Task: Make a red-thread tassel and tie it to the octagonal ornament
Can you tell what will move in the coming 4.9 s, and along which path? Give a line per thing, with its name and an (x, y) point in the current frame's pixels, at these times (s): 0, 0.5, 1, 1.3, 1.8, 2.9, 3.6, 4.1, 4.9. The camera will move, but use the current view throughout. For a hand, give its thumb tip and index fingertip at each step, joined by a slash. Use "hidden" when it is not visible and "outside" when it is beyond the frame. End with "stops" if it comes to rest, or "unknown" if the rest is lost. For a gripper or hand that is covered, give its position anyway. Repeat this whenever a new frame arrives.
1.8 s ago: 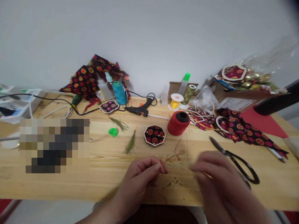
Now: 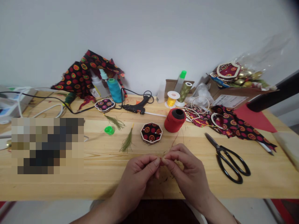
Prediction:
left hand: (161, 160)/(159, 177) (160, 158)/(159, 171) (160, 157)/(160, 167) (161, 158)/(161, 169) (162, 159)/(166, 169) (164, 163)/(162, 179) (165, 162)/(160, 179) (163, 159)/(164, 178) (161, 161)/(161, 178)
right hand: (166, 159)/(163, 164) (166, 157)/(164, 158) (165, 163)/(163, 160) (166, 161)/(164, 168) (165, 159)/(165, 166) (167, 163)/(157, 159) (166, 162)/(159, 165) (169, 157)/(165, 165) (169, 155)/(164, 157)

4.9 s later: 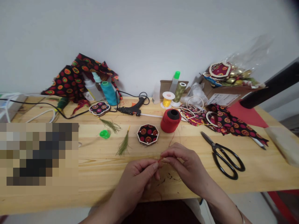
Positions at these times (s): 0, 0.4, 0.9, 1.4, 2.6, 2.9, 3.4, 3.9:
left hand: (158, 163)/(158, 180) (160, 163)/(161, 180) (157, 159)/(162, 173) (158, 159)/(162, 171) (160, 165)/(157, 181) (161, 165)/(157, 182) (161, 164)/(161, 178) (159, 166)/(164, 170)
right hand: (166, 156)/(161, 159) (166, 157)/(163, 163) (167, 158)/(164, 166) (164, 161)/(162, 171) (162, 160)/(159, 161) (162, 162)/(162, 167) (164, 158)/(166, 165) (163, 155)/(159, 160)

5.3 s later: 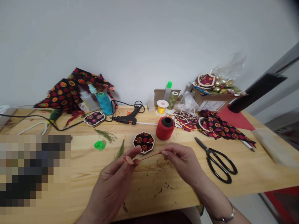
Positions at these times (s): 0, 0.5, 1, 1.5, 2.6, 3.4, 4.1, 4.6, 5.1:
black scissors: (214, 158) (214, 158) (214, 158) (214, 158) (214, 158) (214, 158) (214, 158) (214, 158) (202, 145)
red thread bundle (tassel): (146, 157) (148, 153) (150, 153) (146, 162) (146, 159) (150, 153) (162, 170) (158, 161) (149, 185)
left hand: (131, 159)/(132, 157) (123, 157)/(125, 156) (127, 161)/(128, 159) (127, 159)/(130, 159) (134, 159)/(133, 161) (129, 159)/(130, 159) (155, 160)/(159, 151) (158, 163)/(165, 166) (158, 162)/(160, 167)
right hand: (163, 151)/(159, 157) (171, 143)/(169, 149) (177, 139)/(175, 144) (173, 145)/(163, 139) (164, 151)/(161, 158) (174, 144)/(172, 148) (168, 152)/(163, 158) (163, 160)/(158, 167) (200, 149)/(197, 146)

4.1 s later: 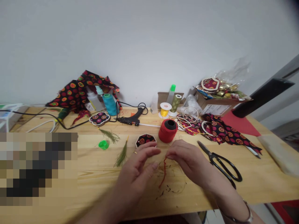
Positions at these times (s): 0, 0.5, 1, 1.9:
black scissors: (219, 162) (219, 162) (205, 148) (190, 186)
red thread bundle (tassel): (164, 171) (161, 163) (151, 186) (146, 187)
left hand: (158, 161)/(162, 152) (160, 165)/(167, 168) (161, 163)/(162, 169) (152, 173)/(155, 180)
right hand: (170, 153)/(166, 160) (165, 161)/(160, 169) (203, 153)/(199, 150) (183, 207)/(183, 205)

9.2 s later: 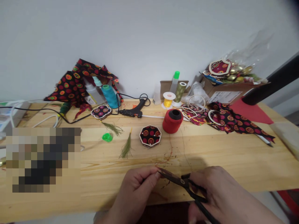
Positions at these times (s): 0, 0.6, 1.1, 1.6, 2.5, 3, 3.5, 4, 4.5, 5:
black scissors: (188, 187) (187, 186) (188, 184) (190, 181) (223, 152) (214, 150) stops
red thread bundle (tassel): (155, 189) (154, 188) (155, 188) (149, 187) (151, 187) (152, 186) (155, 184) (146, 185) hidden hidden
left hand: (161, 172)/(168, 182) (160, 172)/(166, 185) (159, 171)/(163, 184) (151, 165)/(158, 168) (156, 163)/(160, 166) (162, 161)/(167, 166) (165, 161)/(171, 169) (153, 156)/(158, 160) (153, 157)/(158, 164) (156, 151)/(164, 156)
right hand: (190, 207)/(199, 210) (191, 206)/(194, 211) (191, 202)/(197, 204) (195, 197)/(201, 205) (222, 158)/(224, 161) (198, 150)/(191, 150) (166, 157)/(162, 164) (166, 109)/(163, 116) unknown

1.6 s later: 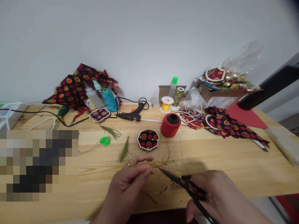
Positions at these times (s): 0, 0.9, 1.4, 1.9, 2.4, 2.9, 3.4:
black scissors: (188, 187) (221, 157) (210, 155) stops
red thread bundle (tassel): (146, 192) (148, 192) (149, 192) (152, 190) (143, 191) hidden hidden
left hand: (149, 170)/(155, 172) (154, 167)/(158, 171) (159, 166)/(164, 171) (163, 165)/(168, 174) (151, 161)/(155, 165) (151, 162)/(155, 169) (154, 155)/(162, 161)
right hand: (192, 203)/(199, 212) (220, 163)/(221, 166) (195, 154)/(188, 155) (163, 162)/(159, 168) (164, 115)/(161, 121) unknown

